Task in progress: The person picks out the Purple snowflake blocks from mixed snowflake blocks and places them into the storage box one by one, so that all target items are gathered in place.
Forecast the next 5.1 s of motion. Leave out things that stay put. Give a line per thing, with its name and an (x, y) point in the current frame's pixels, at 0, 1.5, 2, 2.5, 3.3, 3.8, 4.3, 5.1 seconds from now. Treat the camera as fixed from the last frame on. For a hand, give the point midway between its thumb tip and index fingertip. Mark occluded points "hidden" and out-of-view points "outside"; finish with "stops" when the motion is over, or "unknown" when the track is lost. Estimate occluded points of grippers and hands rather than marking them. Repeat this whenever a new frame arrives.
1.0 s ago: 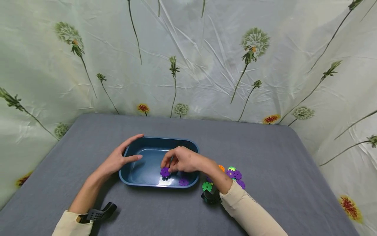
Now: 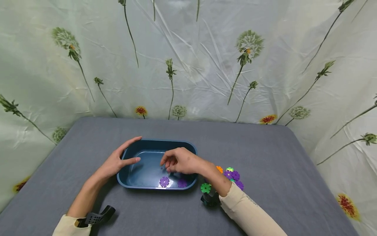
purple snowflake block: hidden (214, 175) (214, 175) (214, 175) (214, 174) (214, 172) (210, 168) (201, 153)
right hand: (162, 170) (199, 154) (206, 160) (211, 170) (212, 175) (212, 172) (209, 167) (201, 153)

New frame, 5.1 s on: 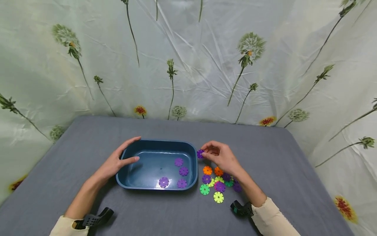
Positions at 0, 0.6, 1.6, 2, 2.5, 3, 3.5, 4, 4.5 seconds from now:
purple snowflake block: (201, 154) (198, 149) (185, 149) (179, 151) (174, 157) (172, 167) (173, 172) stops
right hand: (201, 154) (198, 148) (185, 149) (179, 151) (173, 157) (170, 166) (171, 171) (171, 170) (175, 162)

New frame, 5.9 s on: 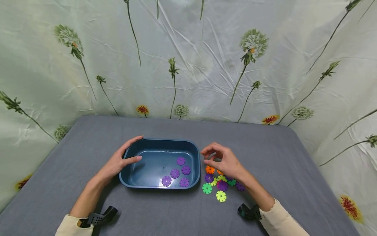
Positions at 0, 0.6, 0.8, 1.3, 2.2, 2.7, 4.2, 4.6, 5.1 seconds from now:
purple snowflake block: (209, 178) (209, 178) (209, 178) (209, 178) (213, 172) (209, 159) (186, 149) (180, 150) (175, 150)
right hand: (201, 159) (205, 171) (205, 175) (205, 179) (210, 172) (207, 158) (186, 149) (180, 149) (174, 149)

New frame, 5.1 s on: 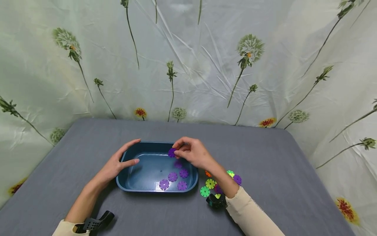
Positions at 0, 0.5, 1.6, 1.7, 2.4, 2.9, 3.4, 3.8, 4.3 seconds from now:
purple snowflake block: (173, 153) (168, 154) (166, 163) stops
right hand: (172, 152) (167, 154) (165, 161) (165, 161) (169, 158) (178, 155) (193, 152) (201, 154) (210, 158)

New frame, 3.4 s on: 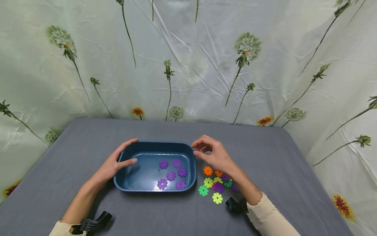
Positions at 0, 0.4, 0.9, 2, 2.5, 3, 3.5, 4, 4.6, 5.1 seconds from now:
purple snowflake block: (225, 178) (225, 178) (225, 178) (225, 178) (225, 178) (223, 175) (221, 174) (217, 165) (210, 153) (202, 151)
right hand: (191, 151) (199, 153) (208, 157) (223, 165) (223, 173) (221, 176) (219, 172) (216, 164) (211, 154) (203, 150)

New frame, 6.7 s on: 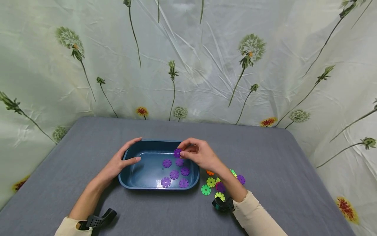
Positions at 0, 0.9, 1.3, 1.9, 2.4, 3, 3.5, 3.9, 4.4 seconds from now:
purple snowflake block: (178, 153) (164, 162) (161, 167) (159, 171) stops
right hand: (178, 153) (163, 162) (160, 166) (157, 171) (160, 166) (168, 160) (176, 159) (184, 157) (193, 157)

